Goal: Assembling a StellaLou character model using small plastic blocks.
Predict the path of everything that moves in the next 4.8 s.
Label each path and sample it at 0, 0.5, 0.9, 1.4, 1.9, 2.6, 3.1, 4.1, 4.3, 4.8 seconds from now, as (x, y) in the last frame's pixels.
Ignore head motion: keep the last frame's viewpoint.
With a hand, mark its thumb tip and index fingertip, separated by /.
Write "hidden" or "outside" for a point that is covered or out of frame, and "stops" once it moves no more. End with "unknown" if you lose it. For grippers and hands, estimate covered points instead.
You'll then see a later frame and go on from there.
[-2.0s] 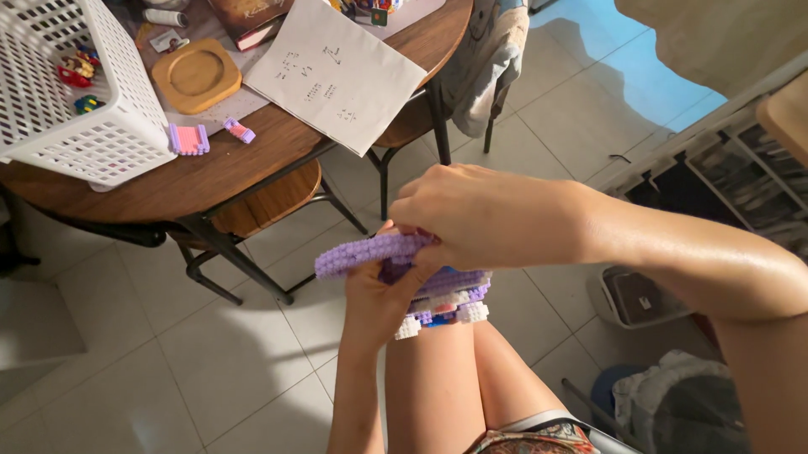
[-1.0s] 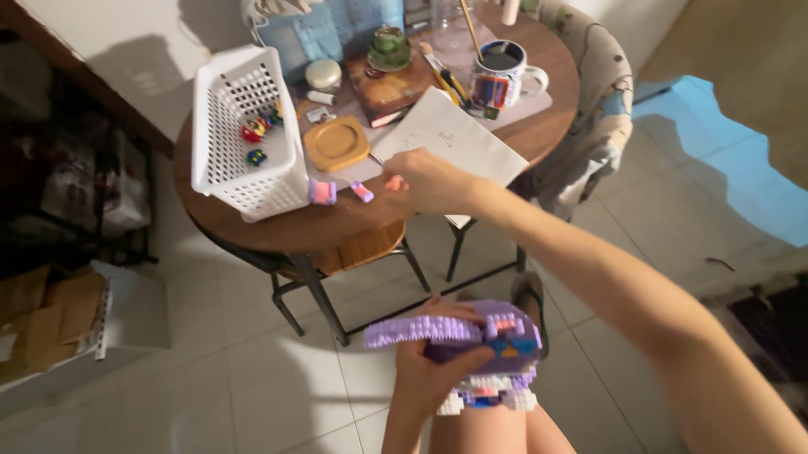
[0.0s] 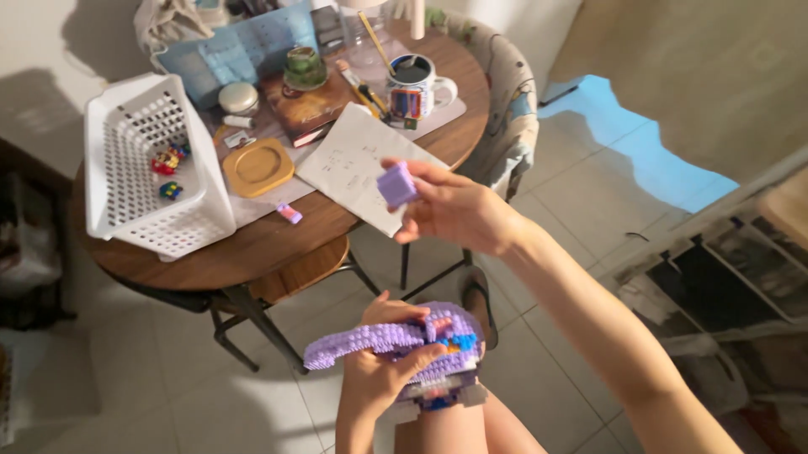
purple block StellaLou model: (427, 351) (441, 353) (443, 353) (444, 356) (439, 353) (409, 354) (409, 348) (430, 363) (432, 362) (433, 356)
wide purple and pink block ear section: (396, 185) (482, 248) (472, 283) (470, 303) (463, 290) (377, 221) (338, 190) stops
small purple and pink block ear section: (289, 213) (289, 213) (289, 213) (289, 213) (289, 213) (289, 213) (344, 224) (451, 316) (452, 312) (455, 307)
left hand: (442, 349)/(421, 316) (449, 339)/(438, 314) (450, 336)/(441, 311) (453, 334)/(448, 315) (449, 331)/(439, 309) (423, 345)/(404, 324) (425, 340)/(406, 317) (453, 341)/(445, 325) (452, 336)/(443, 318) (450, 332)/(442, 314)
right hand: (423, 182)/(388, 161) (497, 248)/(477, 228) (474, 289)/(468, 275) (471, 303)/(460, 290) (464, 288)/(457, 279) (297, 183)/(293, 174) (350, 204)/(356, 203) (469, 326)/(457, 306) (466, 327)/(454, 304) (469, 324)/(457, 297)

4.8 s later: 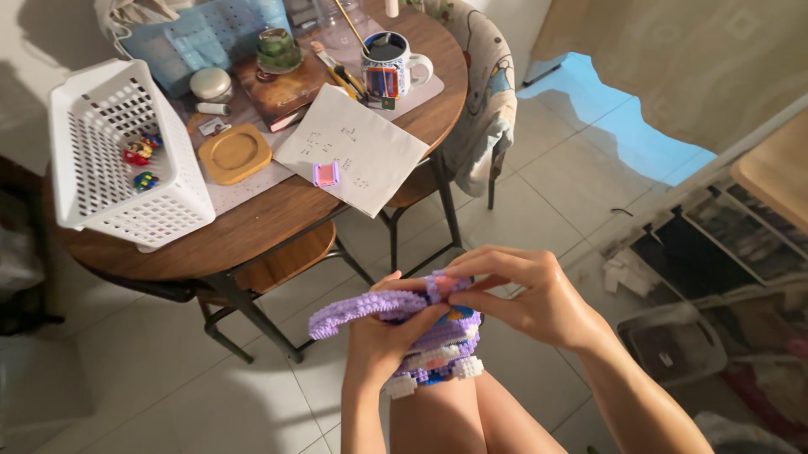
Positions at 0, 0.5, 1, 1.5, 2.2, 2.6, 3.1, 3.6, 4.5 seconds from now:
purple block StellaLou model: (427, 334) (423, 326) (417, 327) (405, 325) (404, 320) (406, 323) (405, 327) (412, 324) (422, 327)
wide purple and pink block ear section: (326, 174) (326, 174) (326, 174) (326, 174) (326, 174) (328, 172) (349, 156) (436, 223) (434, 266)
small purple and pink block ear section: (446, 282) (450, 250) (394, 190) (381, 176) (359, 152) stops
left hand: (443, 310)/(434, 293) (436, 312)/(431, 296) (432, 315)/(419, 299) (425, 301)/(415, 283) (423, 299)/(415, 282) (425, 313)/(413, 292) (425, 315)/(420, 294) (429, 306)/(424, 288) (440, 300)/(436, 284)
right hand: (461, 300)/(448, 273) (465, 262)/(456, 240) (401, 196)/(395, 172) (382, 172)/(378, 163) (345, 150)/(350, 137) (329, 186)/(316, 159) (343, 158)/(341, 145) (434, 211)/(437, 200) (441, 259)/(457, 251)

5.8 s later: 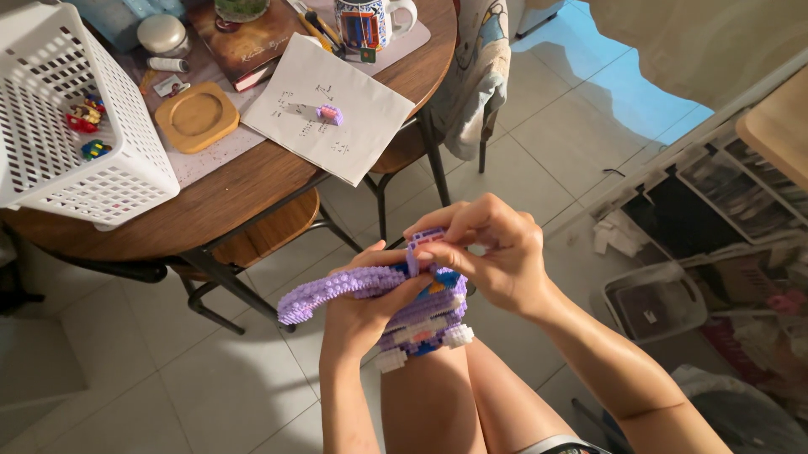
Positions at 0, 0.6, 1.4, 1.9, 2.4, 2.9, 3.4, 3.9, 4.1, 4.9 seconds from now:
purple block StellaLou model: (412, 305) (412, 307) (411, 306) (411, 304) (411, 302) (411, 300) (410, 302) (406, 297) (407, 303) (396, 296)
wide purple and pink block ear section: (427, 248) (427, 251) (422, 251) (422, 246) (453, 207) (421, 235) (420, 241) (395, 158) (332, 144) (294, 130)
left hand: (427, 282)/(420, 260) (427, 283)/(419, 263) (424, 281)/(418, 262) (424, 278)/(417, 260) (425, 277)/(420, 258) (425, 277)/(418, 259) (421, 275)/(413, 260) (421, 277)/(415, 262) (420, 283)/(412, 264) (417, 283)/(403, 264)
right hand: (428, 249)/(452, 238) (430, 252)/(455, 244) (433, 251)/(434, 241) (432, 258)/(422, 236) (453, 215)/(437, 189) (421, 239)/(399, 216) (419, 253)/(410, 232) (397, 168)/(391, 140) (332, 144)/(333, 123) (326, 127)/(322, 92)

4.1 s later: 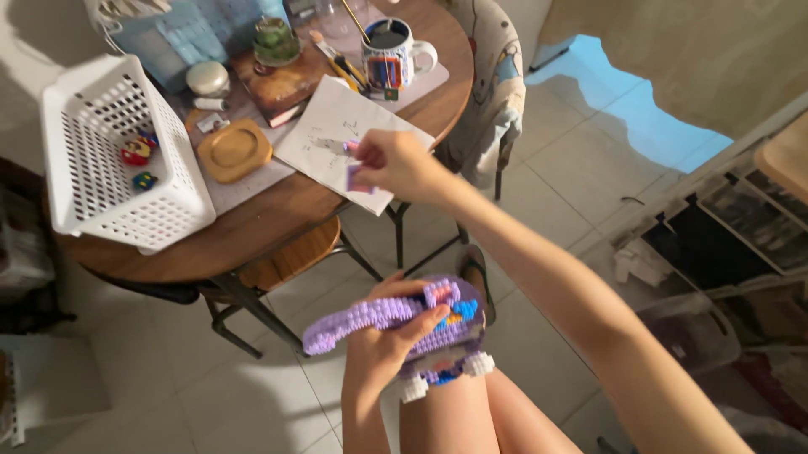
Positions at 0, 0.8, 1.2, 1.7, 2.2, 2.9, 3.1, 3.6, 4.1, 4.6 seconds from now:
purple block StellaLou model: (432, 332) (421, 325) (401, 330) (380, 320) (383, 320) (421, 332) (433, 335) stops
wide purple and pink block ear section: (360, 178) (325, 166) stops
thin purple and pink block piece: hidden hidden hidden hidden hidden (427, 285) (436, 290) stops
left hand: (445, 312)/(437, 293) (442, 312)/(428, 294) (422, 319)/(403, 294) (393, 329)/(381, 307) (394, 328)/(381, 302) (437, 308)/(426, 291) (441, 305)/(430, 287) (438, 303)/(430, 286) (436, 308)/(425, 266) (438, 307)/(436, 284)
right hand: (359, 178)/(361, 159) (353, 162)/(350, 130) (209, 136)/(202, 127) (174, 207)/(169, 195) (138, 181)/(138, 164) (431, 293)/(427, 282) (447, 295)/(437, 285) (456, 293)/(446, 284) (472, 313)/(437, 287) (459, 305)/(442, 285)

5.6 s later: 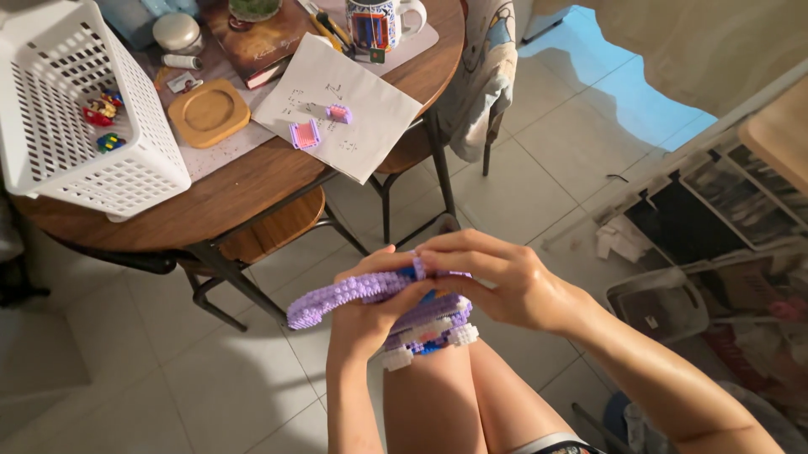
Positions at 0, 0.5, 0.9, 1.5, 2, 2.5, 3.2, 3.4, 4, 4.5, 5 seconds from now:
purple block StellaLou model: (419, 308) (407, 308) (404, 307) (402, 300) (412, 309) (414, 303) (414, 305) (415, 304) (410, 302) stops
small purple and pink block ear section: (338, 113) (338, 113) (342, 117) (391, 187) (422, 255) (422, 254) (424, 257) (426, 256) (419, 259) (413, 260) (411, 258)
left hand: (427, 286)/(420, 268) (424, 291)/(416, 264) (421, 295)/(407, 270) (420, 288)/(412, 265) (420, 283)/(417, 262) (425, 283)/(419, 262) (423, 279)/(416, 259) (422, 282)/(414, 258) stops
right hand: (442, 287)/(425, 258) (415, 209)/(406, 186) (336, 125)/(346, 120) (389, 176)/(380, 171) (418, 259)/(421, 245) (431, 258)/(430, 249) (426, 252)/(431, 246) (427, 254)/(429, 251) (422, 253)/(425, 246) (426, 269)/(416, 249) (434, 283)/(406, 249)

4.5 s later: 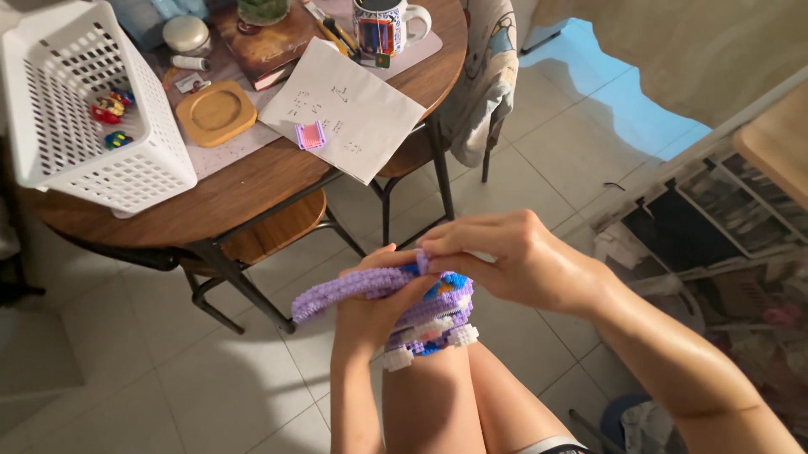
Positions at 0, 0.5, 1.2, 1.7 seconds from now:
purple block StellaLou model: (419, 305) (416, 302) (417, 309) (403, 311)
left hand: (433, 279)/(423, 258) (426, 276)/(421, 253) (425, 280)/(422, 263) (412, 289)/(408, 271)
right hand: (439, 269)/(429, 249) (445, 283)/(419, 249) (437, 283)/(429, 252) (339, 149)/(298, 135)

